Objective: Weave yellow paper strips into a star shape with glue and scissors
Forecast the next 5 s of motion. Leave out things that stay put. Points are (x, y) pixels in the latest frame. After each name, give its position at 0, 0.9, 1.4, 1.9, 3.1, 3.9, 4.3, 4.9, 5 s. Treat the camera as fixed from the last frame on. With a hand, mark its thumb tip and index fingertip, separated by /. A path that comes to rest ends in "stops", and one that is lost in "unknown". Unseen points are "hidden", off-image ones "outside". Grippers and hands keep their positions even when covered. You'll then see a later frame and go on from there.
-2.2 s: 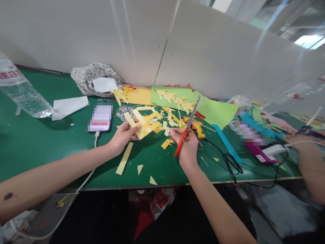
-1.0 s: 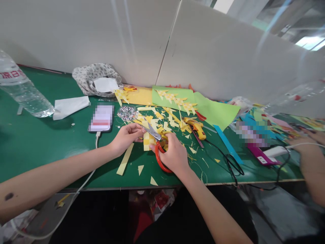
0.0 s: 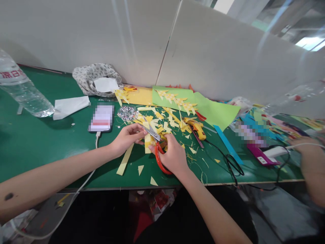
red and yellow handled scissors: (158, 140) (159, 141) (159, 141) (159, 141) (162, 139) (158, 142) (158, 142) (177, 132) (178, 131)
left hand: (147, 132)/(146, 132) (147, 131)/(145, 132) (146, 128)/(143, 131) (144, 128)/(143, 131) (144, 128)/(144, 131) (145, 130)/(145, 133) (145, 130)/(145, 132) (143, 124)/(141, 128) (142, 123)/(139, 127)
right hand: (154, 146)/(162, 139) (153, 147)/(163, 147) (153, 148)/(162, 148) (153, 149)/(162, 148) (156, 145)/(165, 139) (151, 148)/(162, 145) (152, 148)/(163, 148) (167, 135)/(175, 133) (169, 134)/(176, 133)

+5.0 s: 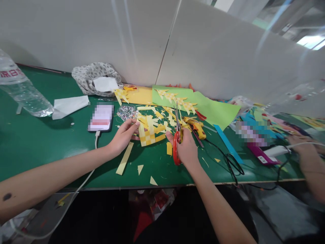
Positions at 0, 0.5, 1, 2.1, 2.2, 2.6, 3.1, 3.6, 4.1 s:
red and yellow handled scissors: (178, 130) (172, 132) (169, 134) (167, 137) (168, 135) (167, 135) (170, 136) (170, 134) (175, 133)
woven yellow paper piece: (147, 136) (147, 136) (145, 139) (144, 142) (145, 142) (145, 142) (143, 137) (145, 143) (148, 138)
left hand: (141, 123)/(139, 127) (143, 125)/(139, 126) (145, 128)/(141, 128) (148, 136)/(145, 128) (148, 136)/(145, 126) (149, 139)/(148, 137) (144, 128)/(143, 127) (149, 136)/(149, 131) (151, 143)/(149, 132)
right hand: (168, 133)/(176, 133) (164, 136)/(174, 133) (162, 138)/(173, 135) (156, 144)/(165, 140) (156, 144)/(165, 141) (157, 143)/(164, 140) (161, 140)/(170, 137) (159, 141)/(166, 138) (162, 138)/(171, 137)

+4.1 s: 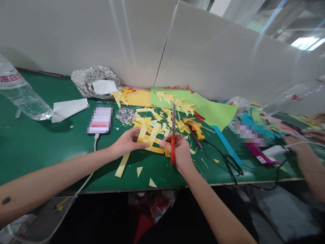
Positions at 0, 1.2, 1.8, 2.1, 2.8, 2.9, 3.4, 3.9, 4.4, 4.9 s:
red and yellow handled scissors: (173, 134) (167, 137) (179, 137) (175, 140) (162, 142) stops
woven yellow paper piece: (147, 140) (144, 128) (139, 121) stops
left hand: (150, 145)/(147, 134) (148, 139)/(144, 134) (142, 131)/(139, 127) (143, 131)/(138, 128) (146, 138)/(142, 130) (146, 138)/(142, 130) (145, 136)/(142, 131) (146, 135)/(142, 132) (145, 135)/(139, 134) (143, 131)/(140, 131)
right hand: (160, 140)/(169, 138) (154, 147)/(163, 142) (173, 142)/(181, 135) (169, 147)/(176, 139) (156, 152)/(164, 144) (156, 152)/(164, 145) (156, 152)/(165, 145) (155, 152)/(165, 147) (154, 151)/(166, 148) (155, 150)/(168, 148)

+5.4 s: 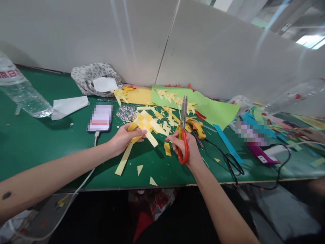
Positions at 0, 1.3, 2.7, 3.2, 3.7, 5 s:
red and yellow handled scissors: (183, 130) (180, 132) (176, 134) (162, 137) (159, 139) (158, 140)
woven yellow paper piece: (144, 123) (147, 125) (143, 155) (141, 137) (143, 141) (142, 142)
left hand: (145, 131)/(141, 129) (148, 133)/(147, 130) (152, 147)/(150, 146) (144, 126)/(140, 127) (145, 130)/(142, 130) (145, 130)/(143, 130)
right hand: (167, 135)/(175, 137) (161, 140)/(172, 137) (158, 142)/(167, 139) (156, 143)/(167, 138) (153, 145)/(162, 140) (152, 146)/(163, 149)

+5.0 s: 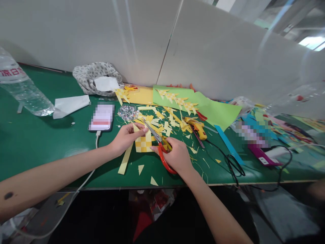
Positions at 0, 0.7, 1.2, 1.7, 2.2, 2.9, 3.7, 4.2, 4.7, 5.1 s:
red and yellow handled scissors: (159, 140) (160, 140) (160, 139) (160, 139) (160, 141) (160, 141) (170, 136) (180, 131) (181, 133) (190, 131)
woven yellow paper piece: (143, 142) (144, 145) (143, 144) (143, 144) (143, 144) (143, 145) (144, 144) (146, 142) (154, 144) (159, 141)
right hand: (153, 146)/(164, 149) (154, 147)/(167, 150) (155, 145)/(165, 138) (154, 146)/(164, 140) (153, 148)/(166, 148) (153, 148)/(166, 148) (160, 143)/(168, 143) (166, 137)/(174, 136) (163, 138)/(172, 137) (171, 134)/(180, 134)

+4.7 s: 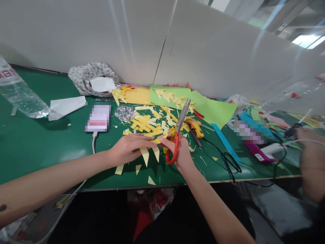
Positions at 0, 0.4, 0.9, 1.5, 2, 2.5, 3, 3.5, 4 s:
red and yellow handled scissors: (177, 131) (185, 130) (181, 131) (171, 135) (178, 132) (167, 135) (158, 137) stops
woven yellow paper piece: (151, 143) (155, 140) (150, 148) (146, 143) (146, 137) (145, 133) (148, 139) stops
left hand: (145, 148)/(157, 147) (146, 151)/(157, 151) (150, 151)/(152, 139) (150, 146)/(149, 137) (144, 130)/(143, 133) (139, 125)/(138, 124) (144, 131)/(143, 131) (144, 133)/(143, 133) (144, 134)/(143, 134)
right hand: (159, 137)/(168, 136) (167, 133)/(176, 133) (162, 139)/(170, 136) (154, 146)/(165, 141) (161, 138)/(170, 136) (159, 139)/(169, 135) (152, 145)/(163, 138) (150, 146)/(160, 140) (151, 146)/(161, 140)

